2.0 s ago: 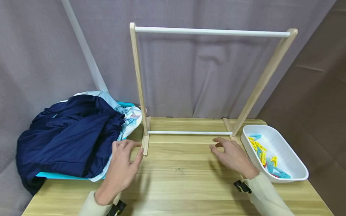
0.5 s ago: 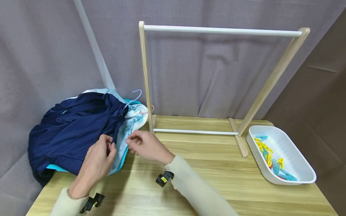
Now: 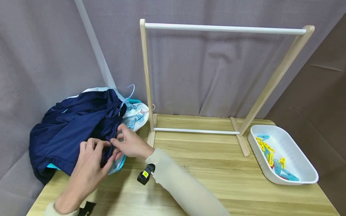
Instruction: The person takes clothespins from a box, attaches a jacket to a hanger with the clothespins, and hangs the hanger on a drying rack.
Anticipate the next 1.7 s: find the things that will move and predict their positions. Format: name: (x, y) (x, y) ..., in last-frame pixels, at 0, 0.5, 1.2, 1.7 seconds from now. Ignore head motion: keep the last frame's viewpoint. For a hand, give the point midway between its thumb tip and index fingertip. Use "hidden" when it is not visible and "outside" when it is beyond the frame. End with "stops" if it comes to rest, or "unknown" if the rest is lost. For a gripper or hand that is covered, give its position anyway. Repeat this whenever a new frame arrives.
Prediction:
left hand: (116, 148) (56, 127) (37, 113) unknown
right hand: (120, 137) (123, 134) (119, 127) unknown

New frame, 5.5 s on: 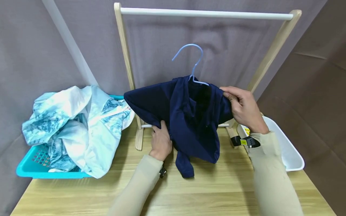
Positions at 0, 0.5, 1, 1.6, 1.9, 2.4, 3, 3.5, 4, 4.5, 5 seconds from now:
navy hooded jacket on a blue hanger: (187, 115) (188, 124) (187, 129) (189, 130) (187, 129) (187, 130) (185, 133) (186, 134) (182, 123) (178, 117) (180, 119)
left hand: (174, 131) (157, 105) (151, 110) (146, 110) (146, 113) (144, 112) (149, 114) (150, 117) (136, 107) (129, 104) (132, 104)
right hand: (225, 93) (224, 103) (229, 109) (235, 111) (234, 108) (234, 110) (219, 123) (222, 115) (241, 108) (263, 131) (255, 133)

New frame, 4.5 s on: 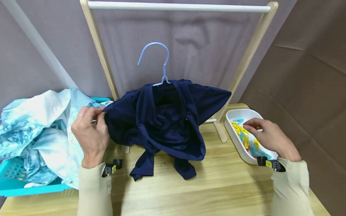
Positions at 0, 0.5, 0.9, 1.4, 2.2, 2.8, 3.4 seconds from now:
yellow clothespin: hidden hidden hidden hidden (242, 121) (235, 88) hidden
right hand: (248, 125) (241, 127) (242, 127) (249, 123) (248, 122) (240, 88) unknown

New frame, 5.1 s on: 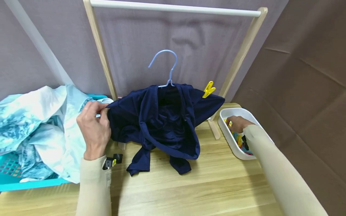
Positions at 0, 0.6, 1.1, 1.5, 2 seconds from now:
yellow clothespin: hidden (234, 119) (231, 109) (178, 106) hidden
right hand: (234, 127) (235, 120) (231, 106) (181, 107) unknown

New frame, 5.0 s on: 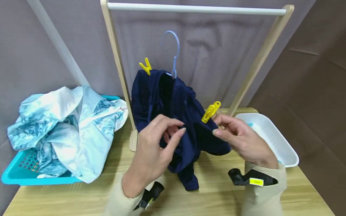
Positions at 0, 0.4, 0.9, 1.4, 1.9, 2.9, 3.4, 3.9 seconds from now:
navy hooded jacket on a blue hanger: (177, 117) (167, 118) (167, 125) (159, 131) (155, 115) (151, 104) (153, 97) (157, 89)
yellow clothespin: (211, 112) (158, 128) (150, 131) (130, 116) (121, 95) (110, 72) (116, 77) (117, 77)
yellow clothespin: (146, 67) (137, 67) (150, 65) (162, 72) (182, 48) (183, 53) (182, 49) (182, 46)
left hand: (186, 124) (173, 134) (165, 147) (144, 134) (128, 109) (108, 84) (109, 98) (110, 101)
right hand: (218, 133) (171, 148) (158, 153) (180, 132) (175, 138) (171, 152) (172, 127) unknown

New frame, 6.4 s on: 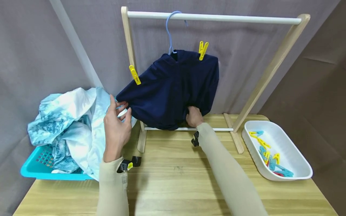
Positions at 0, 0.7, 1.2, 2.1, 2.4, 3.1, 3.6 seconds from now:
light blue and white jacket on a pink hanger: (81, 129) (81, 129) (81, 129) (82, 124) (81, 125) (86, 127) (92, 127)
left hand: (126, 101) (124, 132) (123, 149) (120, 144) (117, 142) (82, 128) (92, 126)
right hand: (191, 115) (191, 123) (144, 145) (121, 138) (115, 133) (116, 129) (118, 124)

